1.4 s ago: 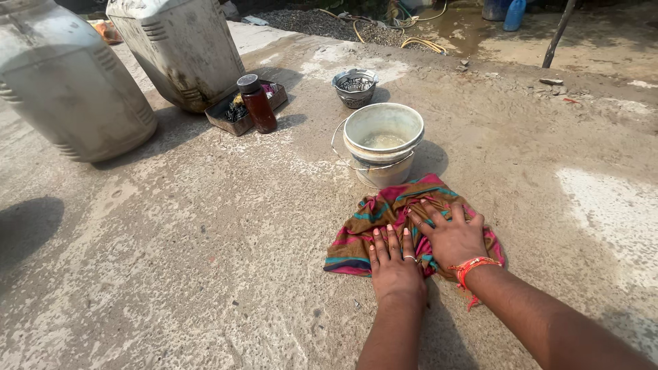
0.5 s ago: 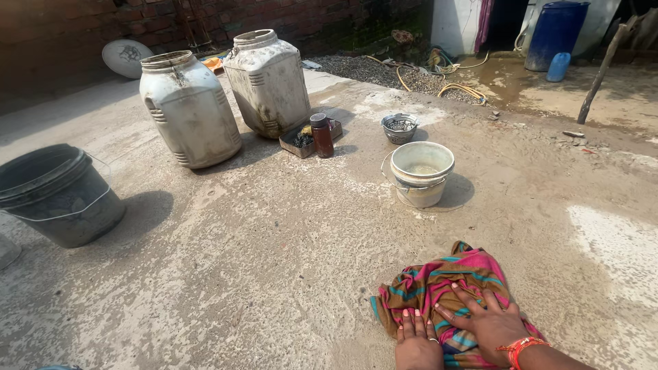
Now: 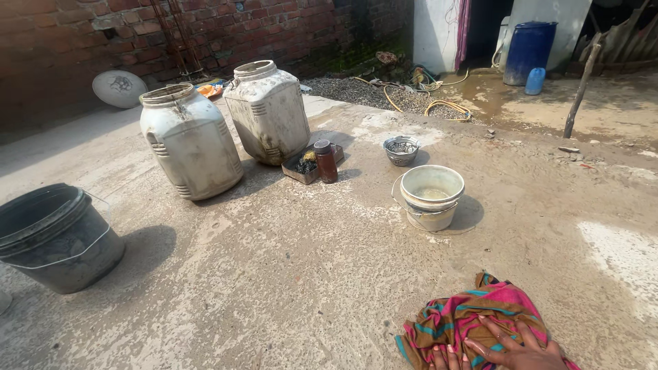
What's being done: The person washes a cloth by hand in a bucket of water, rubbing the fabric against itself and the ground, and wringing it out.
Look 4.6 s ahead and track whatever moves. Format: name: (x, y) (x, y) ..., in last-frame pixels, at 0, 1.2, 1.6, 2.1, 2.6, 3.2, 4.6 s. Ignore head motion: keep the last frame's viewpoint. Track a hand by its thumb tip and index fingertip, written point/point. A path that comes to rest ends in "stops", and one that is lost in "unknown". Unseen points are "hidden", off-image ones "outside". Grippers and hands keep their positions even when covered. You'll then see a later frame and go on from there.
brown cloth with pink and teal stripes: (481, 325) (478, 274) (479, 235) (478, 232) (479, 246) (492, 245) outside
left hand: (478, 359)/(470, 326) (482, 307)/(470, 277) (483, 251)/(470, 229) (482, 246)/(467, 224) (480, 269)/(471, 267) (499, 261)/(485, 267) outside
right hand: outside/(471, 348) (490, 269)/(460, 262) (504, 230)/(473, 220) (487, 224)/(466, 213) (499, 267)/(472, 242) (510, 257)/(481, 235) outside

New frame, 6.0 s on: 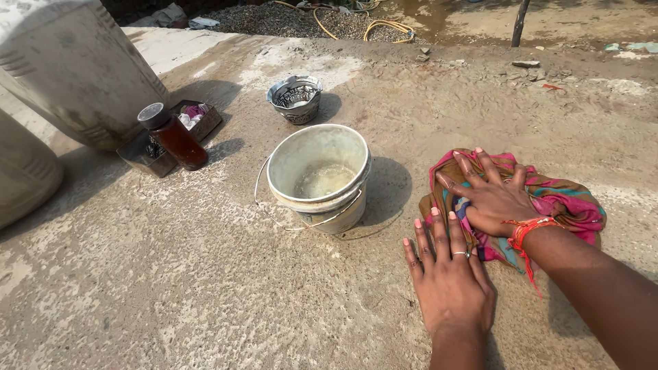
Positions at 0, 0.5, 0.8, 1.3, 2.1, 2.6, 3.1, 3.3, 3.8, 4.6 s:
brown cloth with pink and teal stripes: (509, 203) (492, 196) (523, 208) (613, 240) (657, 334) outside outside outside outside outside
left hand: (473, 254)/(444, 213) (466, 246)/(431, 217) (492, 261)/(475, 222) (552, 285)/(540, 246) outside/(606, 358) outside outside outside outside outside
right hand: (463, 208)/(439, 177) (453, 215)/(411, 189) (526, 213)/(484, 169) (604, 258)/(610, 192) outside outside outside outside outside outside

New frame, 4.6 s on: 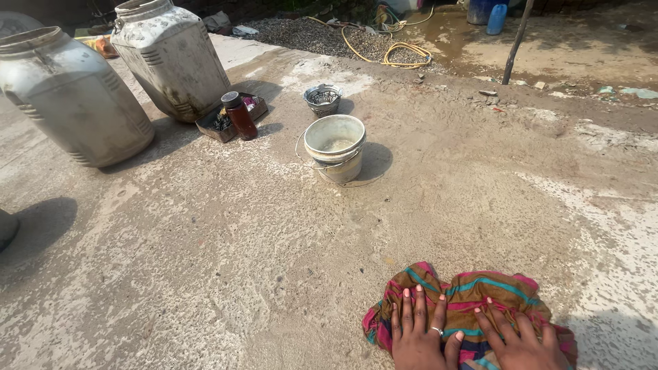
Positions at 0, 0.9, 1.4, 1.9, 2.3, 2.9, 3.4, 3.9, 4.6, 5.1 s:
brown cloth with pink and teal stripes: (465, 313) (353, 298) (416, 241) (554, 247) (536, 222) (446, 190) (482, 198) (539, 221) (534, 281) (531, 291)
left hand: (460, 332)/(440, 294) (338, 313)/(321, 289) (428, 256)/(403, 231) (552, 260)/(539, 227) (512, 230)/(502, 205) (432, 209)/(414, 186) (484, 212)/(469, 185) (542, 253)/(529, 223) (498, 297)/(498, 279) (505, 302)/(495, 277)
right hand: (490, 346)/(481, 307) (375, 300)/(347, 288) (459, 232)/(425, 219) (609, 276)/(584, 236) (557, 221)/(541, 195) (442, 199)/(412, 176) (518, 201)/(485, 174) (574, 230)/(566, 201) (559, 334)/(562, 285) (540, 325)/(545, 279)

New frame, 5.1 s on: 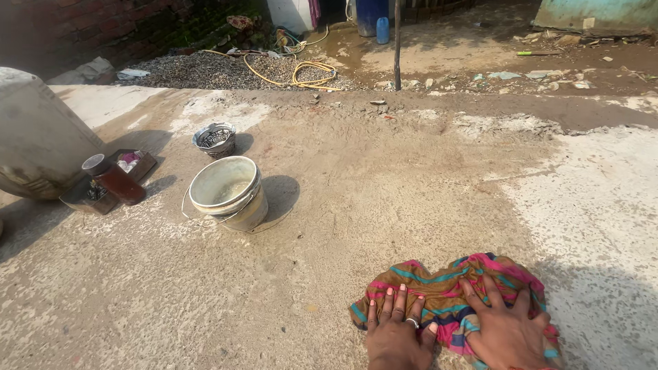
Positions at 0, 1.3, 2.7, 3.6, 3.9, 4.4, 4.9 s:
brown cloth with pink and teal stripes: (454, 303) (397, 295) outside outside outside outside outside
left hand: (432, 326)/(419, 296) (345, 323)/(341, 288) outside outside outside outside outside
right hand: (471, 336)/(465, 284) (380, 324)/(383, 273) outside outside outside/(270, 366) outside outside

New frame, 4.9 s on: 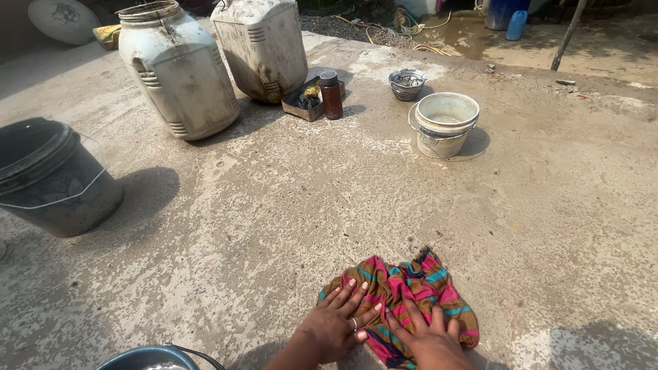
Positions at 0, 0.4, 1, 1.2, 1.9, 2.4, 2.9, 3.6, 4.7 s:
brown cloth with pink and teal stripes: (399, 302) (363, 323) (416, 316) (461, 315) (580, 304) (522, 298) (402, 306) (383, 278) (604, 308)
left hand: (368, 336)/(378, 308) outside/(347, 346) (424, 356)/(426, 321) (476, 352)/(471, 315) (582, 349)/(589, 308) (466, 318)/(482, 298) (353, 342)/(363, 307) (388, 302)/(368, 272) (592, 330)/(584, 305)
right hand: (398, 364)/(390, 319) outside/(357, 354) (455, 369)/(443, 334) (505, 367)/(493, 326) (615, 351)/(613, 316) (531, 348)/(528, 315) (421, 363)/(407, 326) (432, 285)/(405, 274) (626, 351)/(641, 324)

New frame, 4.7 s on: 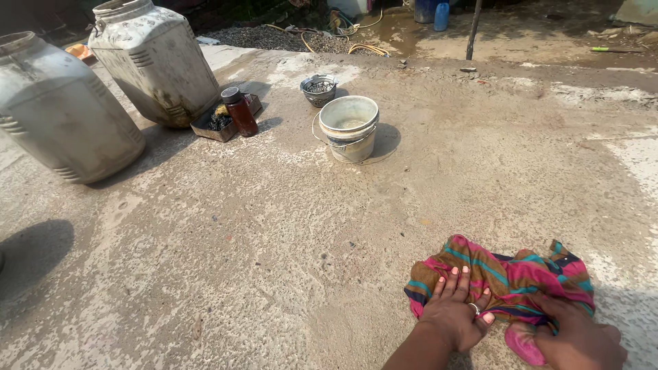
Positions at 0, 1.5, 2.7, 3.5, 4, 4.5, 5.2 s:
brown cloth with pink and teal stripes: (506, 290) (262, 356) (260, 342) outside (342, 336) (305, 323) (217, 329)
left hand: (492, 317)/(488, 290) outside/(238, 365) outside/(237, 345) outside outside/(326, 351) (269, 366)/(268, 320) (226, 354)/(196, 343)
right hand: (529, 329)/(542, 298) outside outside/(272, 352) outside (380, 352)/(371, 331) (318, 365)/(323, 316) (258, 336)/(221, 324)

